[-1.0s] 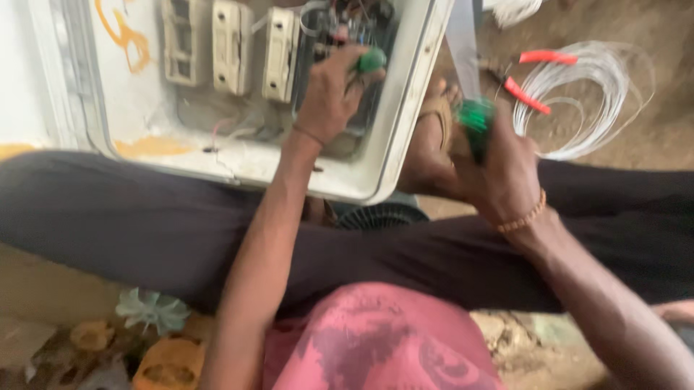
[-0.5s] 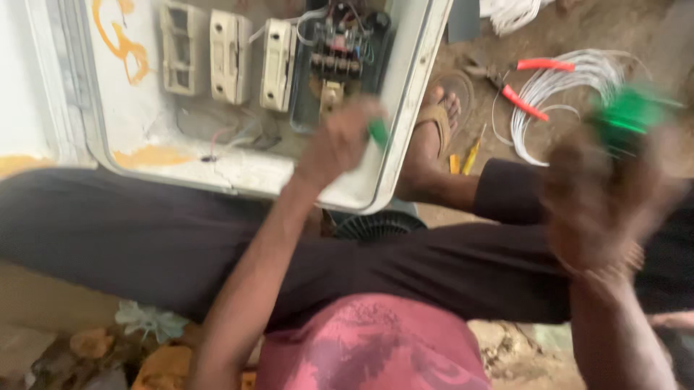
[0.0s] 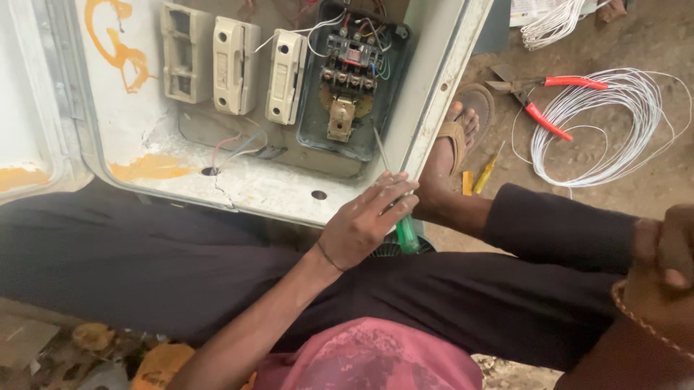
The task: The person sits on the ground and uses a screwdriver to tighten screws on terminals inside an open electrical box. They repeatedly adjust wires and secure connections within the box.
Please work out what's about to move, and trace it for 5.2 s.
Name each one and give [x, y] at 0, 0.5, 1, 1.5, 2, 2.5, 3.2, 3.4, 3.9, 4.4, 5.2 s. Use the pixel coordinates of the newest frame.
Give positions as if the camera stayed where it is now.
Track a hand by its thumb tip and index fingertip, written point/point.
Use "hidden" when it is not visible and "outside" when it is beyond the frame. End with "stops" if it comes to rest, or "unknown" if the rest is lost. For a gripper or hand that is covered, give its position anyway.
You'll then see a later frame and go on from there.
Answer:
green-handled screwdriver with thin shaft: [398, 206] [373, 162] [360, 164] [379, 140] [388, 65] [386, 81] [356, 90] [275, 86] [286, 99] [413, 114] [384, 103]
bright green-handled flat screwdriver: [680, 228] [683, 272] [690, 184] [664, 163] [480, 118] [467, 141] [586, 79] [627, 63] [549, 91] [472, 135] [472, 135]
left hand: [395, 213]/[412, 196] [380, 168]/[387, 150] [371, 164]/[379, 153] [388, 144]/[393, 136] [411, 80]/[396, 54] [418, 85]/[397, 74] [377, 93]/[374, 86] [234, 57]/[273, 64] [264, 77]/[275, 47] [427, 154]/[429, 98] [368, 94]/[382, 82]
right hand: [662, 237]/[657, 266] outside/[681, 269] [662, 203]/[640, 211] [628, 196]/[621, 185] [475, 163]/[481, 146] [478, 173]/[472, 153] [552, 135]/[549, 127] [634, 99]/[641, 79] [546, 127]/[574, 101] [413, 133]/[438, 93] [391, 143]/[408, 117]

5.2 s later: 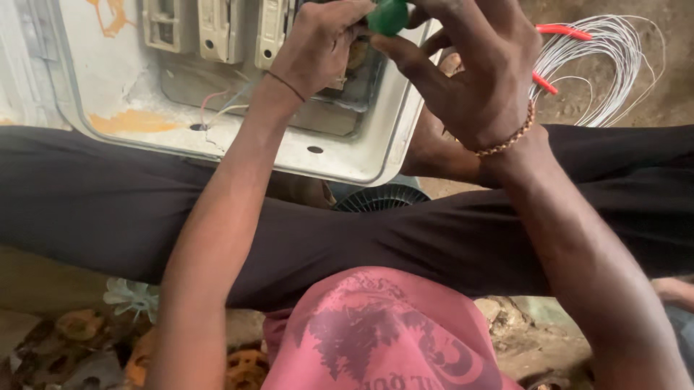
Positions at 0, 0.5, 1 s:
green-handled screwdriver with thin shaft: [385, 18] [375, 42] [352, 127]
left hand: [363, 26]/[378, 8] [362, 37]/[376, 20] [342, 77]/[362, 66]
right hand: [397, 44]/[417, 4] [393, 75]/[389, 42] [373, 194]/[343, 174]

